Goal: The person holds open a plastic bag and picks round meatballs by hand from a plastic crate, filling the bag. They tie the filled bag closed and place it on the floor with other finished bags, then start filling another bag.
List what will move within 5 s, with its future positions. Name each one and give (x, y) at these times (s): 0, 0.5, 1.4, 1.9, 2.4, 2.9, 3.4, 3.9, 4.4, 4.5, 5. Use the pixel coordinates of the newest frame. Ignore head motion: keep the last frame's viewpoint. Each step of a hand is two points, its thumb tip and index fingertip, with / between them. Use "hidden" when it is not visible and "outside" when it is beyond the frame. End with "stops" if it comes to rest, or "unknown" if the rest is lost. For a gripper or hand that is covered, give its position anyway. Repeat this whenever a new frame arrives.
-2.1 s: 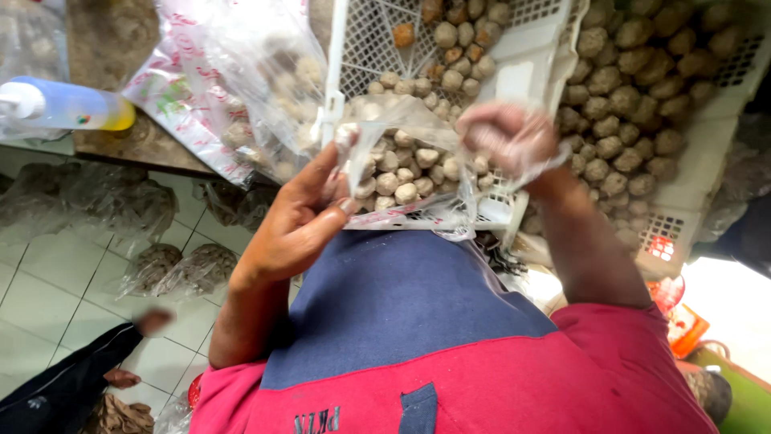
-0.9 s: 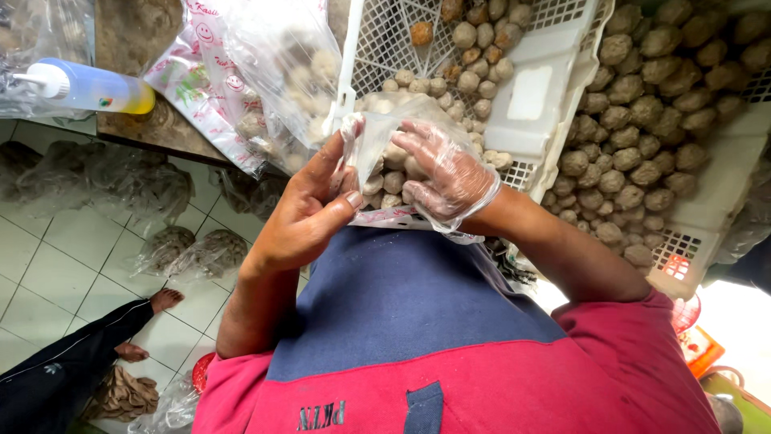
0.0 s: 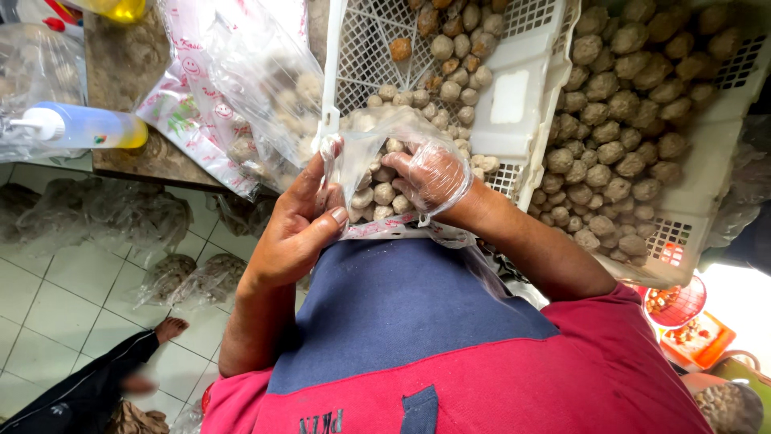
clear plastic bag of small meatballs: (388, 171) (377, 178) (387, 181) (398, 183) (406, 189) (403, 183) (415, 186) (399, 186) (416, 189) (401, 191) (397, 190)
left hand: (342, 216)/(335, 141) (337, 204)/(331, 135) (330, 202)/(334, 151) (331, 198)/(335, 189) (340, 192)/(356, 171) (338, 182)/(356, 161) (332, 182)/(351, 161) (329, 183)/(345, 160) (331, 186)/(346, 162) (332, 185)/(348, 163) (332, 189)/(345, 169)
right hand: (397, 186)/(383, 160) (385, 177)/(386, 161) (399, 166)/(392, 142) (423, 169)/(416, 166) (454, 161)/(453, 150) (444, 173)/(432, 160) (469, 134)/(482, 115) (401, 167)/(402, 184) (463, 138)/(469, 141) (431, 168)/(430, 164) (416, 179)/(414, 181)

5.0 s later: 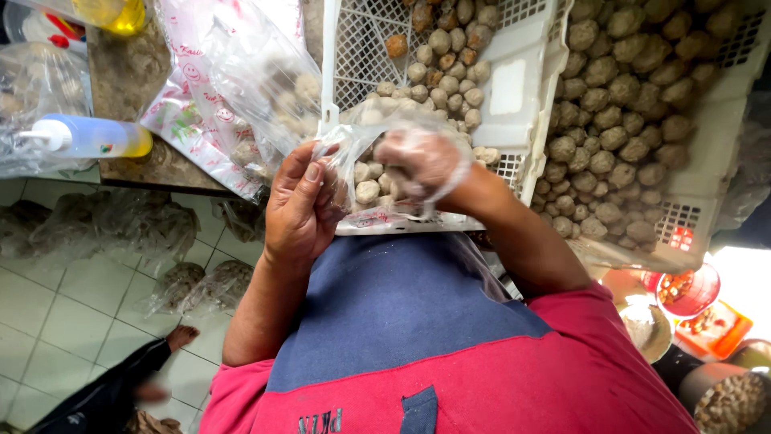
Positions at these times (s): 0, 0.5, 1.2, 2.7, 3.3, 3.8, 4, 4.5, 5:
clear plastic bag of small meatballs: (383, 169) (407, 155) (416, 150) outside outside (164, 421) (173, 397) (180, 376) (202, 366)
left hand: (317, 168)/(328, 148) (367, 199)/(364, 192) (523, 145)/(523, 124) outside outside outside/(142, 430) (146, 409)/(160, 404) (184, 377)/(174, 385) (280, 332)/(285, 331)
right hand: (403, 159)/(401, 162) (455, 205)/(457, 165) (511, 175)/(516, 131) (245, 273)/(236, 265) (271, 256)/(254, 254) (342, 300)/(329, 287) (351, 321)/(347, 304) (353, 342)/(358, 322) (375, 356)/(385, 339)

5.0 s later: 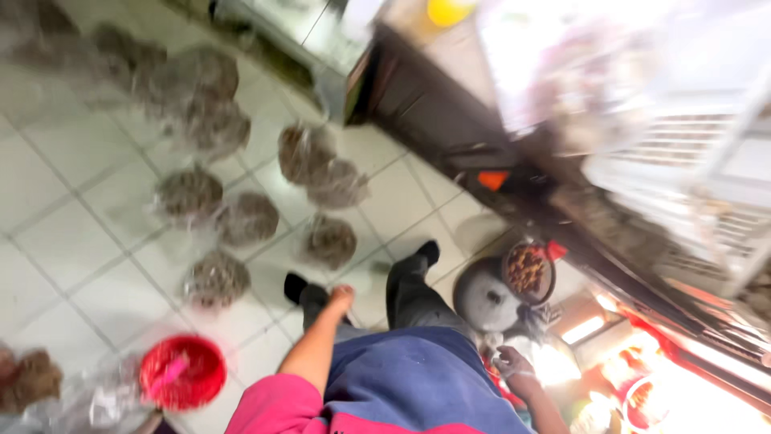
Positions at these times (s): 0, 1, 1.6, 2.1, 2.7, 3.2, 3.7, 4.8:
clear plastic bag of large meatballs: (590, 84) (567, 100) (722, 44) outside (734, 177) (729, 184) outside (598, 76)
left hand: (360, 277)/(360, 279) (652, 47)/(642, 32) outside outside outside outside outside (639, 131)/(638, 59)
right hand: (487, 344)/(493, 331) (659, 330)/(669, 325) (717, 221)/(744, 213) (753, 214)/outside outside (765, 200)/(765, 187) outside (666, 76)/(649, 63)

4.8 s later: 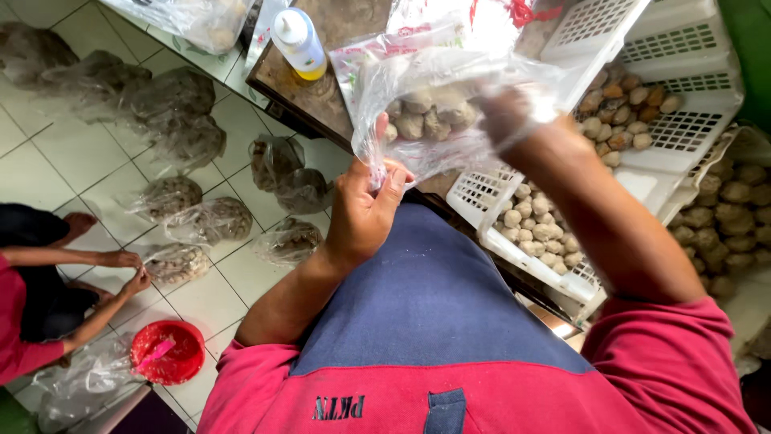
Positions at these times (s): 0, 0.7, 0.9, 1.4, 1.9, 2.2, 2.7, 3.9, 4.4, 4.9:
clear plastic bag of large meatballs: (436, 111) (430, 103) (433, 97) (432, 95) (430, 104) (419, 91) (432, 99) (432, 98) (417, 109) (421, 113)
large round meatball: hidden (517, 165) (612, 124) (612, 121) (612, 121) (612, 121) (612, 121) hidden hidden hidden
left hand: (400, 174)/(381, 118) (392, 170)/(374, 108) (392, 173)/(378, 106) (392, 182)/(378, 117) (399, 179)/(389, 133) (425, 166)/(417, 152) (396, 165)/(377, 119) (397, 186)/(371, 125) (406, 195)/(384, 131) (386, 191)/(359, 130)
right hand: (487, 112)/(484, 98) (508, 177)/(484, 146) (599, 132)/(611, 100) (454, 147)/(449, 129) (414, 84)/(407, 77) (411, 77)/(405, 69) (409, 72)/(407, 56) (501, 135)/(512, 111) (457, 98)/(451, 96) (440, 105)/(427, 96)

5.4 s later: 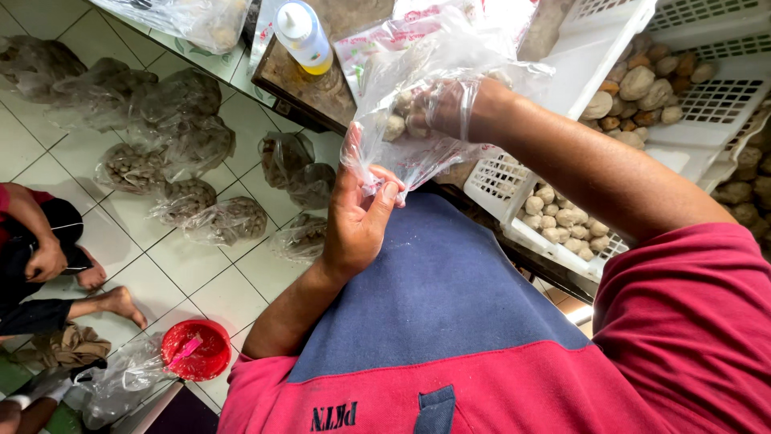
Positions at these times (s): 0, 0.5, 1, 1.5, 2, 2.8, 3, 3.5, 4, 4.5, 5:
clear plastic bag of large meatballs: (428, 102) (432, 98) (457, 99) (463, 106) (447, 105) (458, 118) (449, 118) (441, 116) stops
squeeze bottle of yellow oil: (304, 39) (304, 39) (304, 39) (304, 39) (304, 39) (304, 39) (304, 39) (304, 39) (304, 39) (235, 60) (520, 187)
left hand: (394, 187)/(355, 126) (406, 183)/(375, 116) (410, 187)/(387, 118) (437, 193)/(401, 149) (415, 191)/(386, 138) (422, 195)/(393, 146) (380, 204)/(368, 168) (302, 120)/(295, 104) (331, 74)/(261, 28) (303, 72)/(238, 21) (401, 192)/(330, 125)
right hand: (438, 124)/(419, 123) (451, 107)/(425, 99) (595, 209)/(603, 190) (612, 138)/(623, 125) (593, 129)/(605, 135) (537, 218)/(540, 196) (549, 211)/(552, 189) (585, 205)/(606, 189) (578, 214)/(600, 205) (494, 200)/(538, 151) (498, 232)/(514, 139)

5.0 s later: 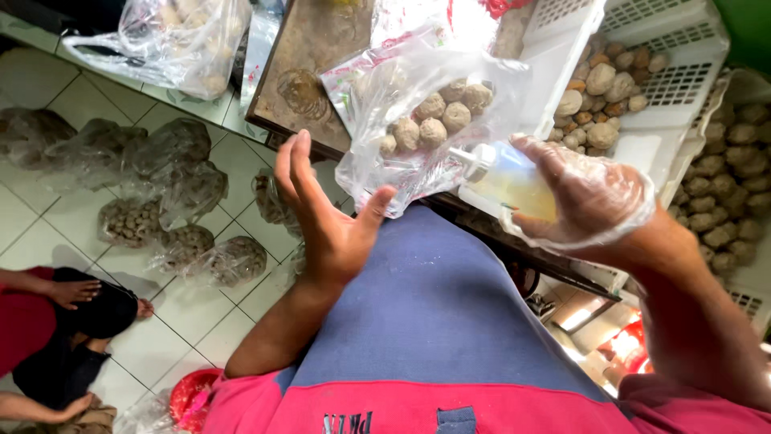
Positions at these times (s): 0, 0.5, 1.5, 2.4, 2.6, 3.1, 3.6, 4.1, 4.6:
clear plastic bag of large meatballs: (431, 123) (421, 124) (410, 119) (394, 123) (405, 117) (416, 116) (430, 115) (428, 125) (423, 119)
squeeze bottle of yellow oil: (516, 178) (451, 170) (473, 160) outside (310, 15) stops
left hand: (406, 195)/(331, 140) (371, 175)/(371, 172) (357, 170)/(362, 165) (393, 210)/(387, 185) (374, 179)/(375, 161) (351, 149)/(368, 140) (362, 143)/(382, 132) (363, 138)/(383, 158) (347, 154)/(372, 169)
right hand: (501, 225)/(503, 135) (487, 167)/(491, 152) (485, 193)/(506, 153) (294, 40)/outside (340, 35)/outside (387, 151)/(365, 124) (417, 147)/(403, 127) (443, 111)/(444, 102) (421, 143)/(425, 120)

